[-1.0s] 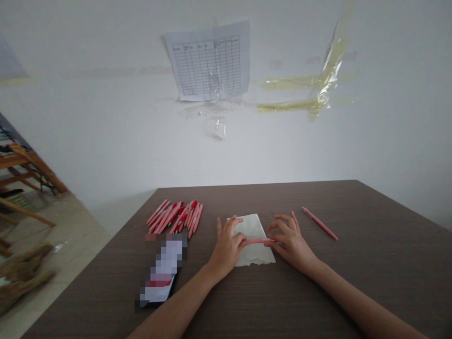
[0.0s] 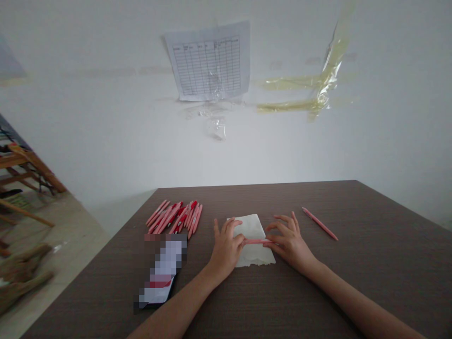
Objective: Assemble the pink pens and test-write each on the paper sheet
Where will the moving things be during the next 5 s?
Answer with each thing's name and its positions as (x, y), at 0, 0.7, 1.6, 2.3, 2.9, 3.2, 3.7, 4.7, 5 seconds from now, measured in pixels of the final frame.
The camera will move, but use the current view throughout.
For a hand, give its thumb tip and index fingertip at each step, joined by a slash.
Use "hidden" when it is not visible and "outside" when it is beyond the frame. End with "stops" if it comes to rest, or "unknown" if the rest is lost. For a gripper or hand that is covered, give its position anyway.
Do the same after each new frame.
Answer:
pink pen front section: (252, 241) (252, 240) (252, 239) (253, 239) (252, 239) (253, 239) (252, 239) (245, 234) (241, 232)
pink pen barrel with clip: (268, 242) (269, 242) (269, 241) (269, 241) (269, 240) (269, 240) (269, 241) (272, 236) (273, 232)
left hand: (245, 239)/(244, 243) (244, 239)/(245, 239) (244, 239)/(245, 239) (244, 239)/(245, 238) (243, 240)/(244, 237) (244, 238)/(244, 238) (244, 238)/(245, 238) (236, 232)/(238, 235) (232, 231)/(235, 231)
right hand: (265, 243)/(266, 242) (265, 243)/(266, 242) (266, 242)/(266, 241) (266, 242)/(267, 241) (266, 241)/(267, 240) (266, 242)/(267, 241) (267, 242)/(267, 240) (270, 237)/(269, 236) (273, 233)/(271, 232)

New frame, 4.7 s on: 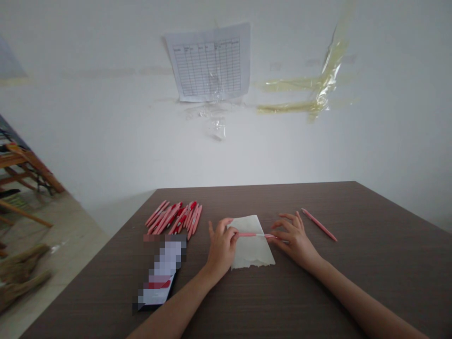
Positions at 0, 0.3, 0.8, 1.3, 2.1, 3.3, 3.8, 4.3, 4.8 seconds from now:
small pink pen plunger: hidden hidden hidden hidden (265, 246) (260, 245) stops
left hand: (237, 233)/(238, 235) (232, 231)/(235, 232) (233, 237)/(234, 238) (233, 239)/(235, 234) (237, 242)/(239, 235) (247, 251)/(250, 248) (248, 252)/(250, 248) (251, 254)/(257, 245) (253, 256)/(258, 246)
right hand: (270, 238)/(269, 237) (273, 234)/(271, 232) (275, 230)/(275, 230) (274, 233)/(272, 232) (281, 244)/(277, 240) (277, 238)/(271, 238) (278, 239)/(272, 239) (277, 240)/(273, 240) (281, 237)/(276, 237)

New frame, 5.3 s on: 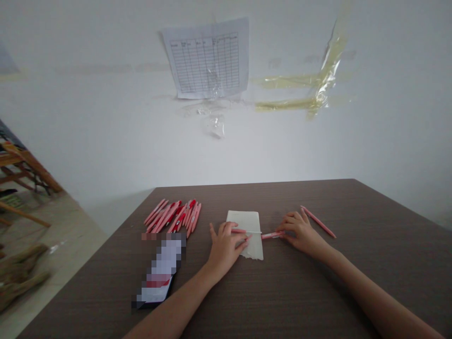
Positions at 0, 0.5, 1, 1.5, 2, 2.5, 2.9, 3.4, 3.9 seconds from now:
left hand: (247, 244)/(250, 239) (247, 245)/(246, 244) (246, 245)/(246, 241) (245, 245)/(246, 242) (245, 244)/(245, 239) (244, 242)/(245, 235) (234, 237)/(235, 229) (230, 233)/(232, 233) (237, 235)/(239, 235)
right hand: (282, 233)/(277, 234) (279, 234)/(272, 234) (278, 232)/(270, 231) (282, 228)/(276, 227) (279, 228)/(273, 226) (279, 232)/(273, 225) (280, 236)/(275, 223) (279, 237)/(275, 223) (278, 232)/(266, 223)

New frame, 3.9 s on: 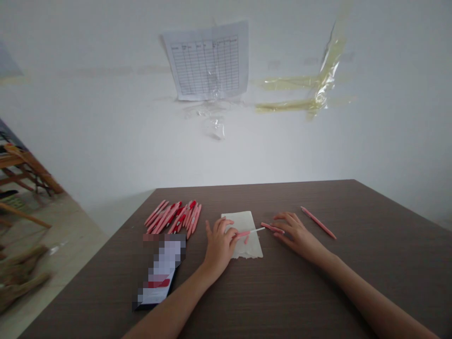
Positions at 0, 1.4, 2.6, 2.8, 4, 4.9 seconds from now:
pink pen front section: (240, 234) (239, 233) (239, 232) (239, 231) (254, 246) (254, 242)
white pen refill: (254, 231) (265, 229) stops
left hand: (237, 236)/(239, 236) (234, 234)/(237, 233) (235, 233)/(236, 232) (235, 233)/(236, 232) (249, 247)/(250, 245) (247, 241)/(249, 240)
right hand: (277, 232)/(265, 224) (280, 227)/(277, 227) (283, 237)/(284, 239) (281, 237)/(283, 239) (265, 246)/(261, 244) (265, 244)/(263, 245)

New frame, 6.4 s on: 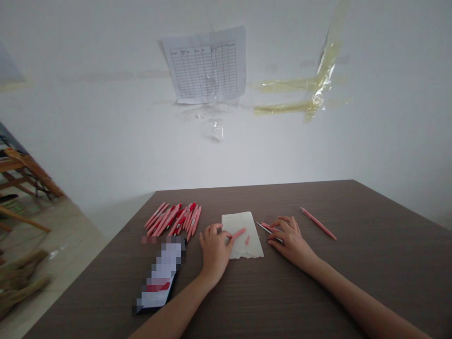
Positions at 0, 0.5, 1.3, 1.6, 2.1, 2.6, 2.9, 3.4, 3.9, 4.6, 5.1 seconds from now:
white paper sheet: (241, 234) (238, 232) (229, 227) stops
pink pen front section: (237, 234) (235, 232) (226, 225) stops
left hand: (232, 237)/(231, 238) (230, 235)/(229, 236) (220, 230)/(220, 228) (226, 234)/(219, 224) (228, 237)/(220, 227) (228, 238)/(220, 227) (229, 235)/(227, 222) (236, 238)/(241, 233) (238, 238)/(241, 233) (237, 235)/(239, 236) (251, 246)/(253, 246)
right hand: (271, 240)/(269, 241) (272, 240)/(270, 241) (271, 238)/(270, 239) (283, 226)/(277, 220) (290, 226)/(283, 219) (284, 227)/(277, 222) (274, 235)/(264, 227) (273, 236)/(264, 230) (273, 236)/(264, 233) (274, 235)/(265, 233) (265, 246)/(258, 242)

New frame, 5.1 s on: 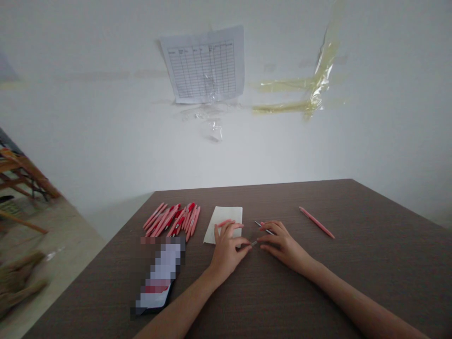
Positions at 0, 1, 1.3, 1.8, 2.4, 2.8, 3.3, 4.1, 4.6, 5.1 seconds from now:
small pink pen plunger: hidden hidden hidden hidden (229, 231) (247, 239) (250, 242) (253, 246) stops
left hand: (249, 246)/(251, 246) (225, 233)/(227, 230) (226, 233)/(229, 221) (225, 232)/(230, 223) (228, 230)/(231, 226) (242, 240)/(245, 240) (245, 243)/(248, 243) (249, 244)/(252, 244) stops

